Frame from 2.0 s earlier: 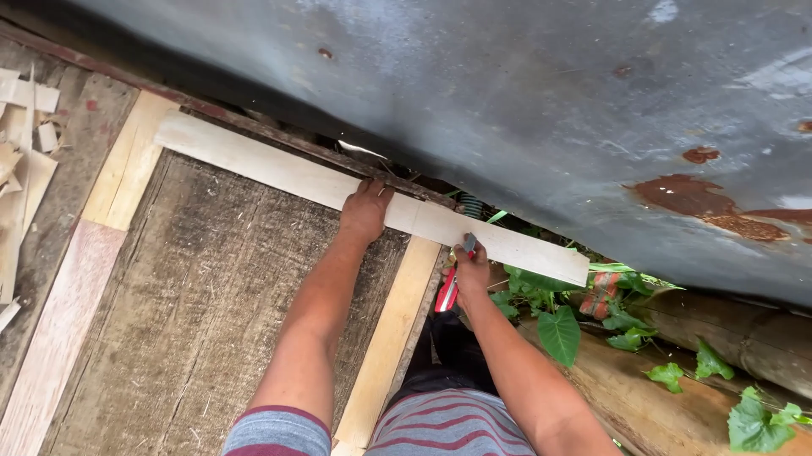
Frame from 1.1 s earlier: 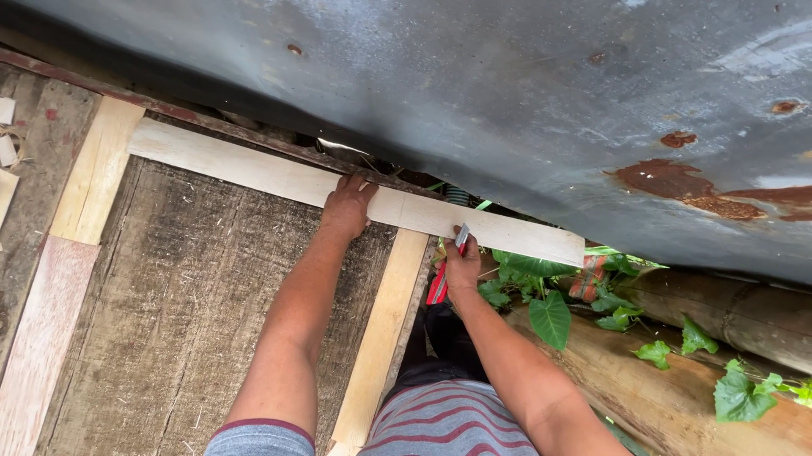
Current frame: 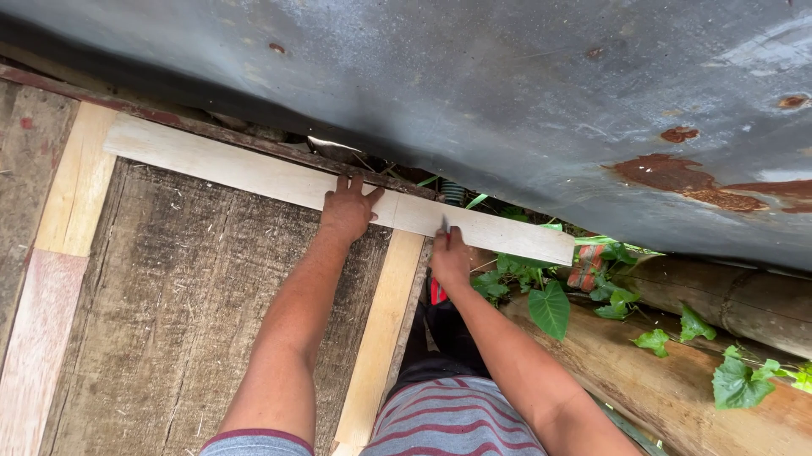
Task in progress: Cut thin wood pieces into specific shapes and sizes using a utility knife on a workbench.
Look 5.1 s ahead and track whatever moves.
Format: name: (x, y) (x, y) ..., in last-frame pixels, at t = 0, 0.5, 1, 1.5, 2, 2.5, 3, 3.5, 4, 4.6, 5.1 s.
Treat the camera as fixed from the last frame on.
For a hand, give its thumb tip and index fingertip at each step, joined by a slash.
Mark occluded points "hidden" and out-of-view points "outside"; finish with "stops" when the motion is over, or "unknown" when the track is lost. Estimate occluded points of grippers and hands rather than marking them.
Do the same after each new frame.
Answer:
long pale wood veneer strip: (336, 193) (330, 192) (326, 190) (325, 190) (322, 188) (323, 189) (325, 189) (327, 191) (320, 219) (268, 388) (229, 451)
red utility knife: (440, 262) (411, 243) (411, 240) (407, 241) (409, 242) (403, 258) (398, 270) (390, 289) (408, 293) (383, 335) (307, 368)
left hand: (374, 216)/(380, 191) (373, 218)/(381, 192) (375, 218)/(378, 191) (375, 220)/(379, 192) (375, 216)/(377, 189) (375, 216)/(378, 189) (375, 217)/(380, 190) (372, 224)/(377, 189) (350, 235)/(351, 197) (300, 380)/(260, 371) (259, 424)/(216, 423)
right hand: (436, 231)/(444, 229) (406, 211)/(410, 217) (403, 208)/(405, 217) (402, 209)/(406, 216) (402, 209)/(409, 217) (394, 230)/(403, 234) (390, 239)/(397, 243) (383, 256)/(386, 264) (398, 266)/(396, 274) (352, 339)/(362, 333) (298, 382)/(299, 358)

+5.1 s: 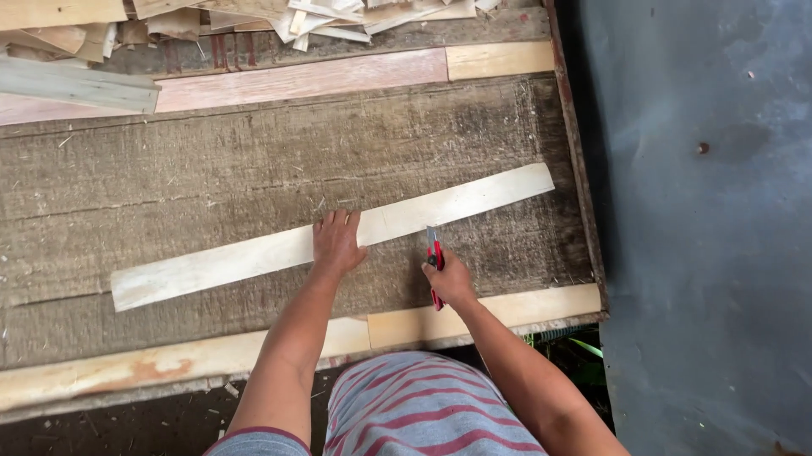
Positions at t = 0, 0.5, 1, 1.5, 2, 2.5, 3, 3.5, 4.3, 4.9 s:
long pale wood veneer strip: (336, 236) (328, 197) (319, 204) (317, 205) (316, 205) (318, 203) stops
red utility knife: (435, 269) (394, 211) (383, 199) (382, 200) (381, 199) (382, 194) (381, 194) (381, 195) (391, 232) (385, 196)
left hand: (366, 250)/(356, 216) (362, 193)/(365, 172) (366, 194)/(368, 171) stops
right hand: (426, 266)/(435, 259) (380, 219)/(393, 220) (374, 209)/(385, 212) (375, 209)/(385, 209) (373, 209)/(384, 209) (376, 210)/(385, 209) (375, 210)/(386, 210) (376, 212)/(386, 212) (386, 246)/(396, 245) (380, 208)/(391, 209)

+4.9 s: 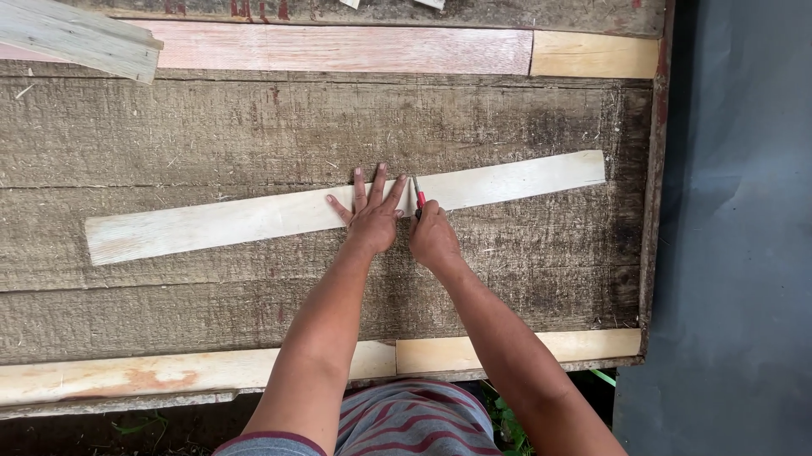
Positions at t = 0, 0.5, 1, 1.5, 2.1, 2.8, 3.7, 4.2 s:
red utility knife: (420, 204) (418, 201) (419, 221) (421, 245) (419, 201) (416, 201) (416, 201) (414, 222)
right hand: (413, 219)/(423, 220) (409, 218)/(418, 220) (414, 246)/(423, 239) (412, 270)/(425, 262) (407, 218)/(421, 218) (406, 221)/(419, 220) (407, 225)/(416, 224) (406, 251)/(412, 246)

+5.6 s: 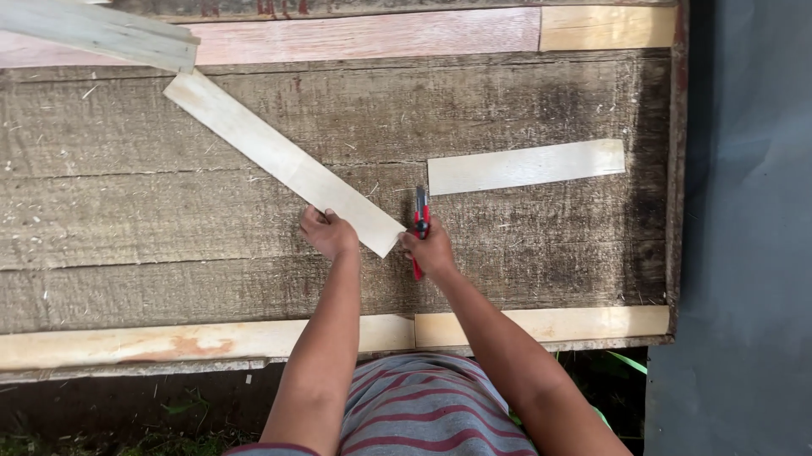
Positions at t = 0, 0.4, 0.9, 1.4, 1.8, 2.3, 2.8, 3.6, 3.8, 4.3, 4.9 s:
long pale wood veneer strip: (285, 162) (288, 187) (323, 205) (371, 220) (391, 207) (393, 207) (400, 227) (423, 235) (422, 234) (433, 235) (431, 235)
red utility knife: (420, 232) (423, 241) (471, 262) (505, 263) (536, 255) (543, 242) (551, 241) (489, 242) (485, 240) (473, 259) (470, 251)
left hand: (329, 212)/(310, 208) (295, 212)/(307, 210) (311, 214)/(327, 211) (355, 222)/(363, 222) (409, 217)/(387, 212) (382, 208)/(376, 202) (374, 217)/(353, 214) (382, 244)/(375, 242) (381, 240)/(373, 241) (360, 257)/(318, 234) (385, 247)/(383, 212)
right hand: (401, 238)/(416, 230) (406, 252)/(415, 237) (451, 274)/(462, 257) (487, 272)/(497, 260) (513, 262)/(527, 251) (517, 248)/(533, 239) (530, 245)/(544, 239) (507, 263)/(500, 242) (502, 263)/(496, 244) (477, 276)/(476, 252) (476, 271)/(472, 242)

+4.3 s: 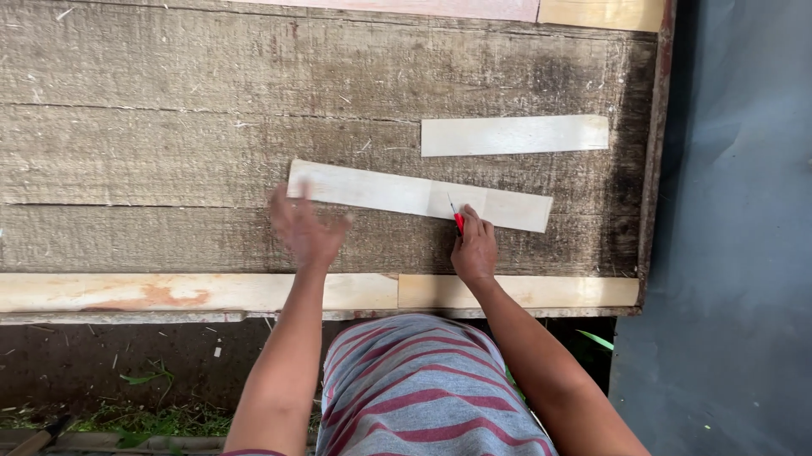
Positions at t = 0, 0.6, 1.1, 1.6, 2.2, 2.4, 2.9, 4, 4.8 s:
long pale wood veneer strip: (420, 196) (419, 195) (422, 192) (418, 187) (438, 189) (437, 171) (431, 181) stops
red utility knife: (458, 222) (455, 215) (466, 198) (463, 185) (468, 181) (473, 179) (455, 196) (443, 200) (482, 193)
left hand: (347, 206)/(305, 179) (372, 202)/(372, 166) (379, 195)/(367, 183) (374, 186)/(356, 184) (398, 188)/(386, 185) (389, 179)/(378, 172) (416, 204)/(423, 177) stops
right hand: (461, 239)/(462, 214) (460, 236)/(458, 206) (473, 209)/(471, 191) (472, 198)/(470, 178) (476, 194)/(478, 165) (477, 197)/(479, 172) (450, 214)/(458, 200) (441, 229)/(445, 217) (474, 206)/(493, 175)

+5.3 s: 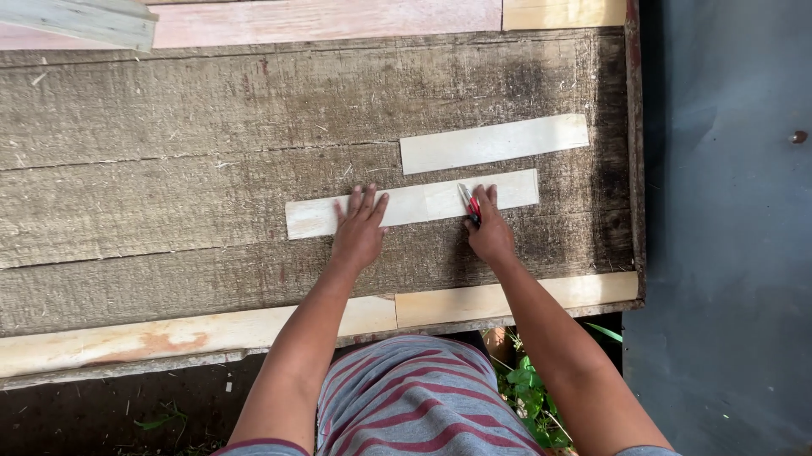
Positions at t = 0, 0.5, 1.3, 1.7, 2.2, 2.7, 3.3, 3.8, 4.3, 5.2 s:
long pale wood veneer strip: (414, 204) (415, 204) (427, 199) (436, 202) (438, 200) (420, 176) (401, 173) stops
red utility knife: (472, 208) (425, 223) (422, 230) (421, 237) (423, 233) (417, 227) (369, 207) (362, 204) (360, 199) (376, 232)
left hand: (386, 228)/(386, 196) (348, 232)/(343, 204) (375, 232)/(359, 186) (361, 233)/(365, 211) (380, 266)/(381, 225) (341, 211)/(344, 204) (348, 222)/(337, 192) (351, 226)/(340, 191) (345, 230)/(340, 190) (350, 220)/(336, 189)
right hand: (467, 225)/(480, 188) (418, 236)/(424, 198) (417, 245)/(423, 211) (417, 251)/(420, 218) (420, 248)/(424, 216) (408, 239)/(417, 207) (369, 219)/(379, 216) (360, 224)/(372, 223) (360, 218)/(369, 218) (381, 256)/(387, 253)

